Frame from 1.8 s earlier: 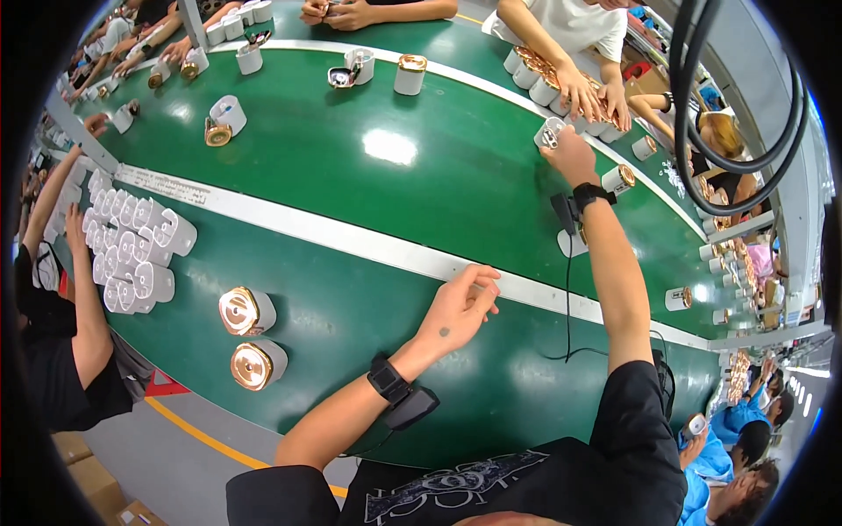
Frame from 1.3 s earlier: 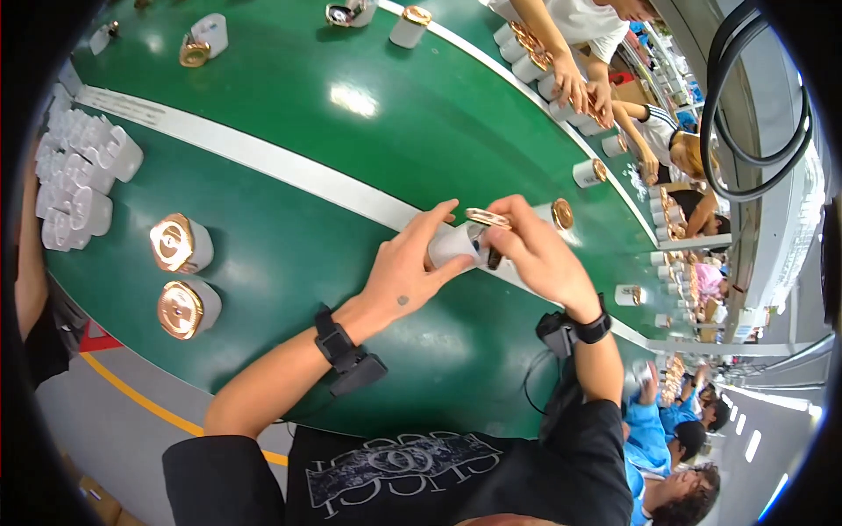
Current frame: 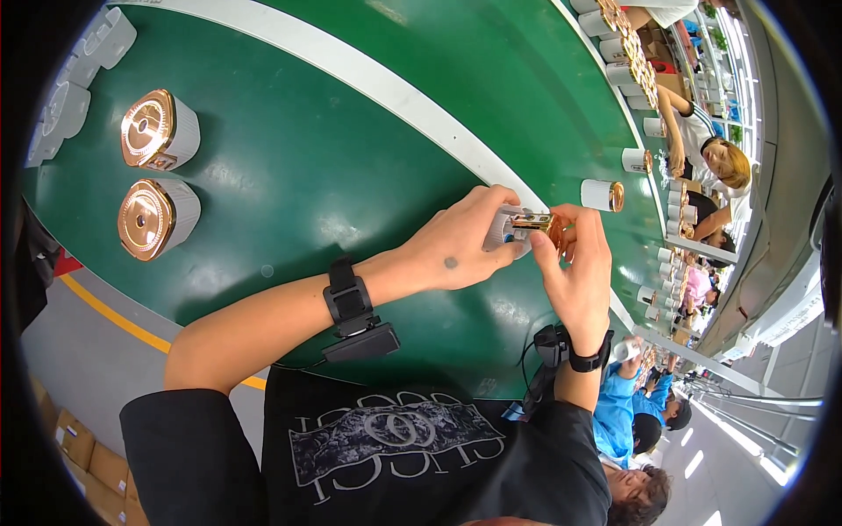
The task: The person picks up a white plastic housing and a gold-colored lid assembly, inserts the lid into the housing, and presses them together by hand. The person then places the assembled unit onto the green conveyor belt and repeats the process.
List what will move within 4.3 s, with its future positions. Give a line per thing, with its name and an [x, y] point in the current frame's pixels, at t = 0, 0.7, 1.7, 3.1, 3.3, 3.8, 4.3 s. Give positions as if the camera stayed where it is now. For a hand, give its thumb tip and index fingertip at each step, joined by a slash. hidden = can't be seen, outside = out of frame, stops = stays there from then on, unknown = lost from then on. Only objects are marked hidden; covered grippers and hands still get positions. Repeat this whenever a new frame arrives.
white housing with gold lid: [529, 227] [518, 229] [517, 231] stops
left hand: [519, 244]/[509, 204] [517, 258]/[506, 205] [511, 260]/[507, 205] [508, 262]/[505, 207] [510, 260]/[506, 207] [509, 261]/[504, 206] [506, 269]/[510, 217]
right hand: [537, 231]/[556, 211] [519, 236]/[547, 209] [523, 236]/[544, 206] [522, 237]/[546, 210] [519, 237]/[544, 209] [513, 245]/[541, 209] [514, 259]/[542, 220]

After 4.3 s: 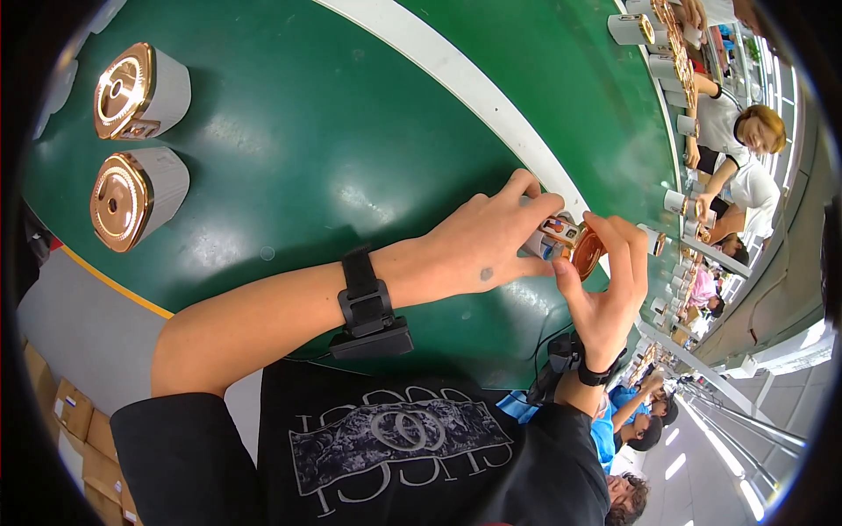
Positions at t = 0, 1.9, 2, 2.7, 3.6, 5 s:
white housing with gold lid: [560, 239] [557, 244] [556, 244] [562, 233] [576, 235] [590, 230]
left hand: [540, 269]/[550, 211] [529, 266]/[548, 215] [529, 266]/[548, 215] [533, 248]/[561, 206] [568, 252]/[570, 215] [558, 178]/[554, 256]
right hand: [552, 261]/[589, 221] [537, 268]/[580, 221] [537, 268]/[579, 221] [592, 210]/[609, 149] [623, 170]/[605, 135] [637, 213]/[593, 175]

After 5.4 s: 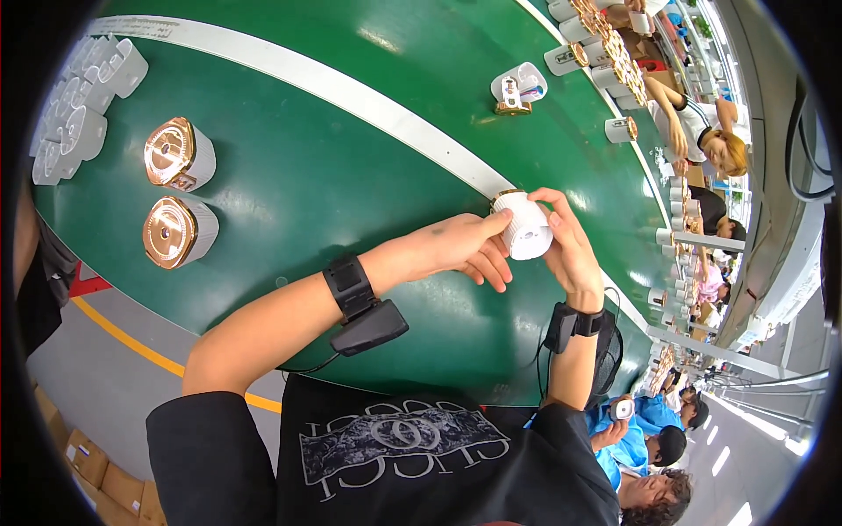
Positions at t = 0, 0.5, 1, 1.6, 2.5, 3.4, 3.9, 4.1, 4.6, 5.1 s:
white housing with gold lid: [522, 225] [590, 172] [590, 195] [590, 195] [590, 195] [590, 195] hidden hidden hidden hidden
white housing with gold lid: [518, 88] [518, 88] [551, 101] [518, 210] [503, 233] [469, 234] [466, 237] [469, 237] [474, 236] [467, 225]
left hand: [508, 210]/[505, 257] [519, 245]/[517, 239] [517, 252]/[515, 254] [510, 228]/[501, 166] [513, 241]/[491, 229] [505, 244]/[503, 217] [505, 256]/[505, 220] [505, 258]/[506, 220] [506, 264]/[511, 221] [508, 252]/[513, 208]
right hand: [548, 215]/[529, 191] [588, 184]/[618, 155] [533, 133]/[556, 118] [558, 211]/[537, 193] [521, 226]/[525, 191] [503, 250]/[524, 203] [507, 252]/[521, 206] [502, 259]/[517, 207] [510, 266]/[519, 214] [535, 258]/[539, 211]

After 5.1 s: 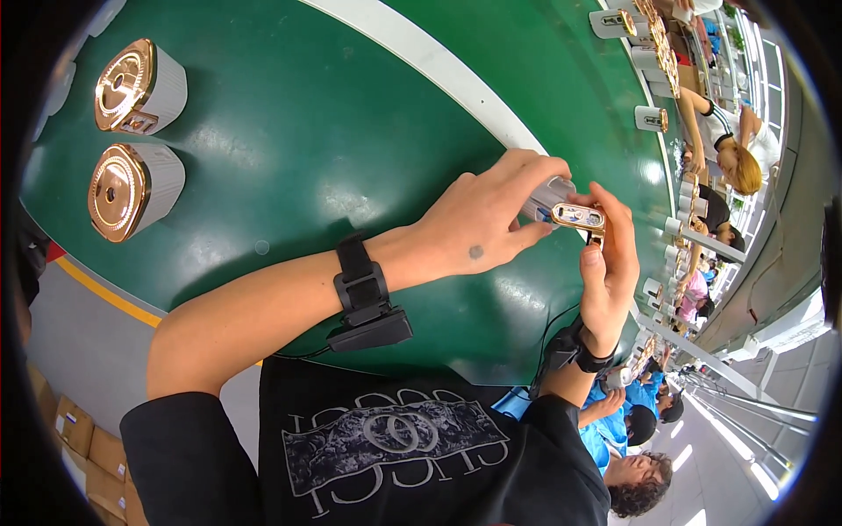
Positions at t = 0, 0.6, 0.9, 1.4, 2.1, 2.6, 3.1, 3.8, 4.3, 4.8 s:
white housing with gold lid: [560, 208] [558, 215] [554, 208] [550, 209] [564, 220] [555, 226] [556, 231] [555, 233] stops
left hand: [545, 229]/[559, 176] [548, 225]/[543, 211] [544, 213]/[538, 192] [540, 216]/[532, 183] [540, 223]/[547, 212] [545, 234]/[544, 221] [547, 235]/[549, 206] [549, 257]/[554, 209] stops
right hand: [581, 244]/[591, 187] [600, 225]/[585, 192] [576, 213]/[583, 183] [563, 217]/[580, 188] [613, 215]/[581, 210] [602, 212]/[579, 208] [575, 234]/[582, 225] [570, 232]/[580, 221] [571, 231]/[578, 222] [560, 231]/[571, 217]

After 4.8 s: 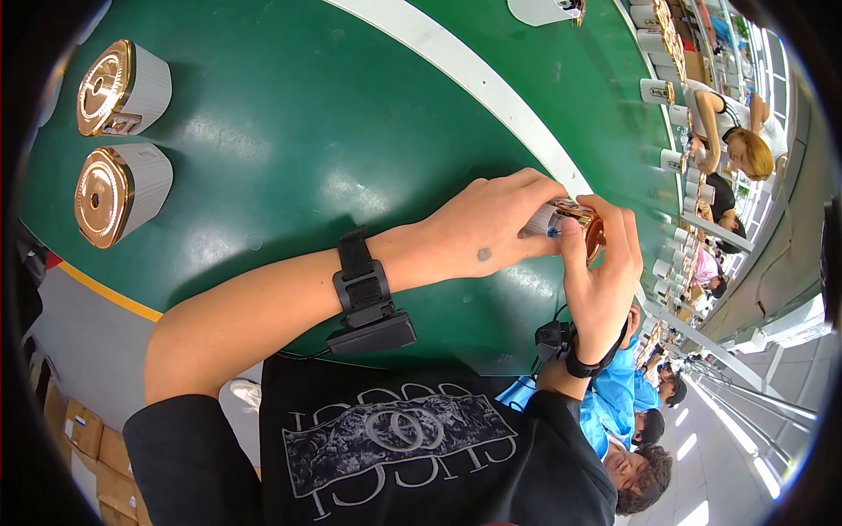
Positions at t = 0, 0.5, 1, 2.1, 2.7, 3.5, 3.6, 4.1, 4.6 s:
white housing with gold lid: [560, 222] [559, 222] [562, 231] [546, 238] [551, 239] [559, 241] [555, 242] stops
left hand: [558, 246]/[562, 197] [558, 247]/[557, 201] [546, 250]/[562, 205] [529, 255]/[539, 225] [529, 252]/[545, 221] [533, 262]/[546, 219] stops
right hand: [572, 219]/[583, 203] [557, 228]/[577, 189] [558, 235]/[573, 207] [541, 243]/[537, 189] [534, 242]/[547, 191] [574, 241]/[586, 231] [563, 236]/[577, 226] [560, 239]/[576, 230] [553, 239]/[565, 230]

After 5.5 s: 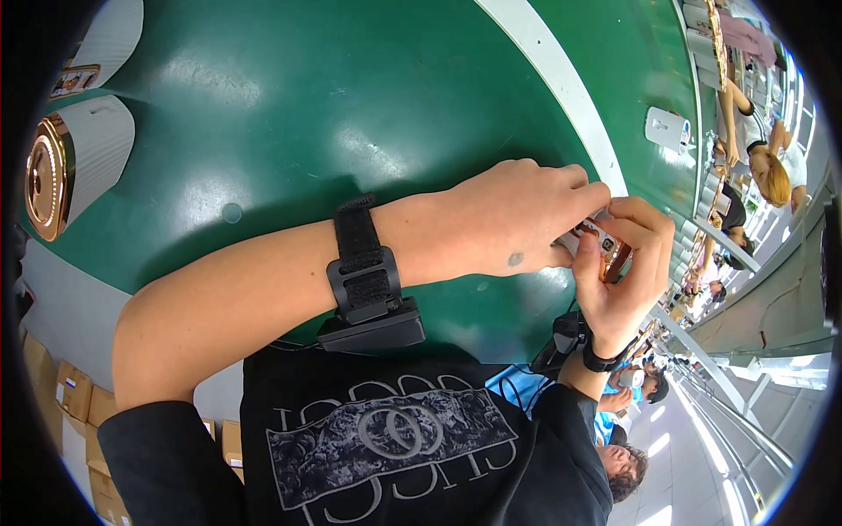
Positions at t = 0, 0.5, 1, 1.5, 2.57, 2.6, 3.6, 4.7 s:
white housing with gold lid: [593, 243] [580, 233] [586, 225] [654, 212] [721, 115] [766, 202] stops
white housing with gold lid: [667, 129] [667, 129] [667, 129] [667, 129] [667, 129] [667, 129] [548, 176] [546, 210]
left hand: [558, 252]/[580, 211] [544, 239]/[574, 212] [543, 219]/[556, 210] [658, 189]/[613, 218] [659, 158]/[631, 181] [657, 159]/[629, 180] [612, 241]/[655, 181] [565, 249]/[618, 204]
right hand: [584, 231]/[608, 221] [536, 230]/[587, 150] [572, 212]/[589, 149] [710, 243]/[662, 146] [689, 111]/[732, 107] [683, 109]/[731, 104] [630, 222]/[694, 183] [665, 238]/[631, 195]

